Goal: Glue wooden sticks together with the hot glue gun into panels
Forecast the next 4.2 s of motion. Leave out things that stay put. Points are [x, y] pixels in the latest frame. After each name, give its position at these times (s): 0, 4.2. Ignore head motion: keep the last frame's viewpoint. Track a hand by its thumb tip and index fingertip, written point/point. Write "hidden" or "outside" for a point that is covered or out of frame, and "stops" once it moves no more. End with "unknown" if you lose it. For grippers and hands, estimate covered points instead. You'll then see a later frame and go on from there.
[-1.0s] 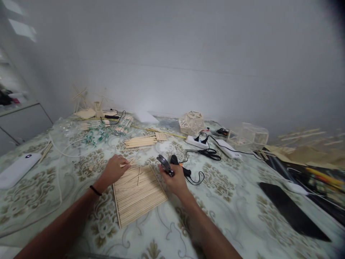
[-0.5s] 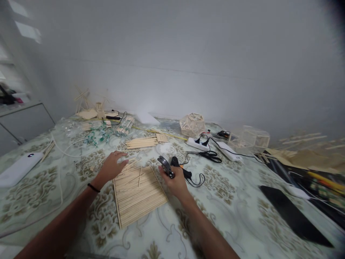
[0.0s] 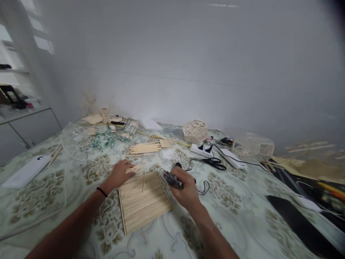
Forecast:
large dark cutting shears: [175, 182] [202, 216]
left hand: [134, 172]/[135, 168] [132, 162]/[133, 163]
right hand: [172, 181]/[171, 183] [334, 230]/[327, 240]

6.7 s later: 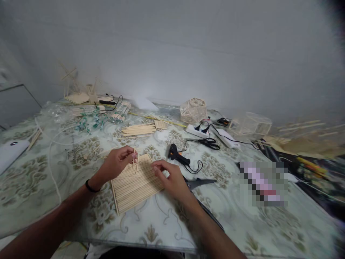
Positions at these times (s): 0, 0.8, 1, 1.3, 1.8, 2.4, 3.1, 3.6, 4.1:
black hot glue gun: [177, 155] [177, 155] [177, 155] [177, 155] [176, 154] [187, 169] [193, 183] [206, 161] [164, 163]
thin wooden stick: [133, 158] [127, 161] [127, 163] [129, 162] [133, 165] [138, 179] hidden hidden hidden
left hand: [137, 155]/[136, 159] [133, 154]/[134, 151] [134, 154]/[134, 151] [135, 155]/[135, 151] [137, 157]/[137, 152] [142, 181]/[138, 183] [129, 157]/[129, 160] [135, 156]/[136, 158] [134, 162]/[134, 168]
right hand: [154, 167]/[150, 168] [179, 176]/[176, 173] [186, 195]/[183, 176] [186, 169]/[184, 162] [180, 159]/[175, 147] [188, 174]/[183, 164] [193, 187]/[190, 165] [197, 163]/[199, 160] [157, 163]/[157, 165]

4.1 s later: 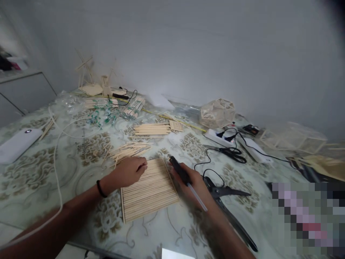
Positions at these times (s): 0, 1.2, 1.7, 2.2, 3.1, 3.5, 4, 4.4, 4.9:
black hot glue gun: [181, 172] [178, 170] [170, 178] [176, 176] [184, 175] [179, 174] [175, 178] stops
thin wooden stick: hidden [144, 153] [144, 163] [140, 156] [148, 176] [141, 168] [149, 185] stops
left hand: [145, 165]/[144, 171] [146, 155]/[148, 156] [155, 167]/[153, 168] [146, 160]/[144, 164] [155, 169]/[156, 165] [148, 157]/[146, 153] [158, 171]/[158, 172] stops
right hand: [171, 170]/[171, 171] [172, 172]/[174, 175] [170, 184]/[167, 182] [172, 179]/[172, 179] [172, 174]/[178, 183] [170, 173]/[173, 180] [165, 177]/[172, 186] [163, 178]/[171, 186] [162, 178]/[169, 186]

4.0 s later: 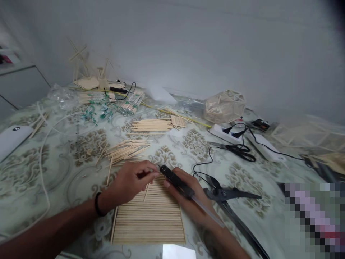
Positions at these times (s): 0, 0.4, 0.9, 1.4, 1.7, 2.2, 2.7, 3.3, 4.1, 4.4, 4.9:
black hot glue gun: [176, 182] [174, 182] [172, 182] [193, 170] [207, 164] [185, 162] stops
thin wooden stick: [147, 189] [147, 190] [147, 188] [141, 176] [135, 168] [131, 166] [131, 183] [151, 207] [159, 209] [154, 207] [149, 210]
left hand: [157, 173]/[157, 174] [154, 173]/[156, 174] [155, 173]/[155, 174] [149, 162]/[148, 164] [142, 157]/[144, 154] [140, 151]/[142, 150] [146, 165]/[142, 172] [160, 183]/[153, 200] [165, 190]/[162, 198] [164, 190]/[160, 195] [164, 195]/[154, 198]
right hand: [165, 180]/[173, 189] [163, 181]/[172, 190] [162, 182]/[169, 190] [179, 167]/[182, 177] [194, 160]/[194, 166] [184, 169]/[184, 163] [185, 166]/[182, 164] [163, 188]/[159, 183] [171, 184]/[167, 188] [169, 184]/[167, 190] [160, 199]/[158, 199]

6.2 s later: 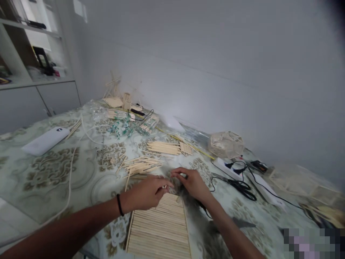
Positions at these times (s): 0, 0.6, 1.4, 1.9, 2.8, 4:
square wooden stick panel: [158, 225] [158, 225] [157, 226] [158, 215] hidden [191, 153]
left hand: [167, 189]/[175, 191] [169, 194]/[178, 196] [158, 174]/[163, 177] [151, 151]/[151, 152] [159, 183]/[161, 188] [158, 201]/[164, 199]
right hand: [174, 172]/[170, 174] [166, 157]/[163, 154] [163, 230]/[160, 193] [172, 203]/[177, 198] unknown

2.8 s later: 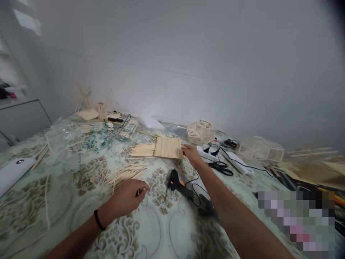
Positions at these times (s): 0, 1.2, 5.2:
left hand: [145, 190]/[149, 194] [147, 210]/[153, 205] [149, 251]/[159, 233]

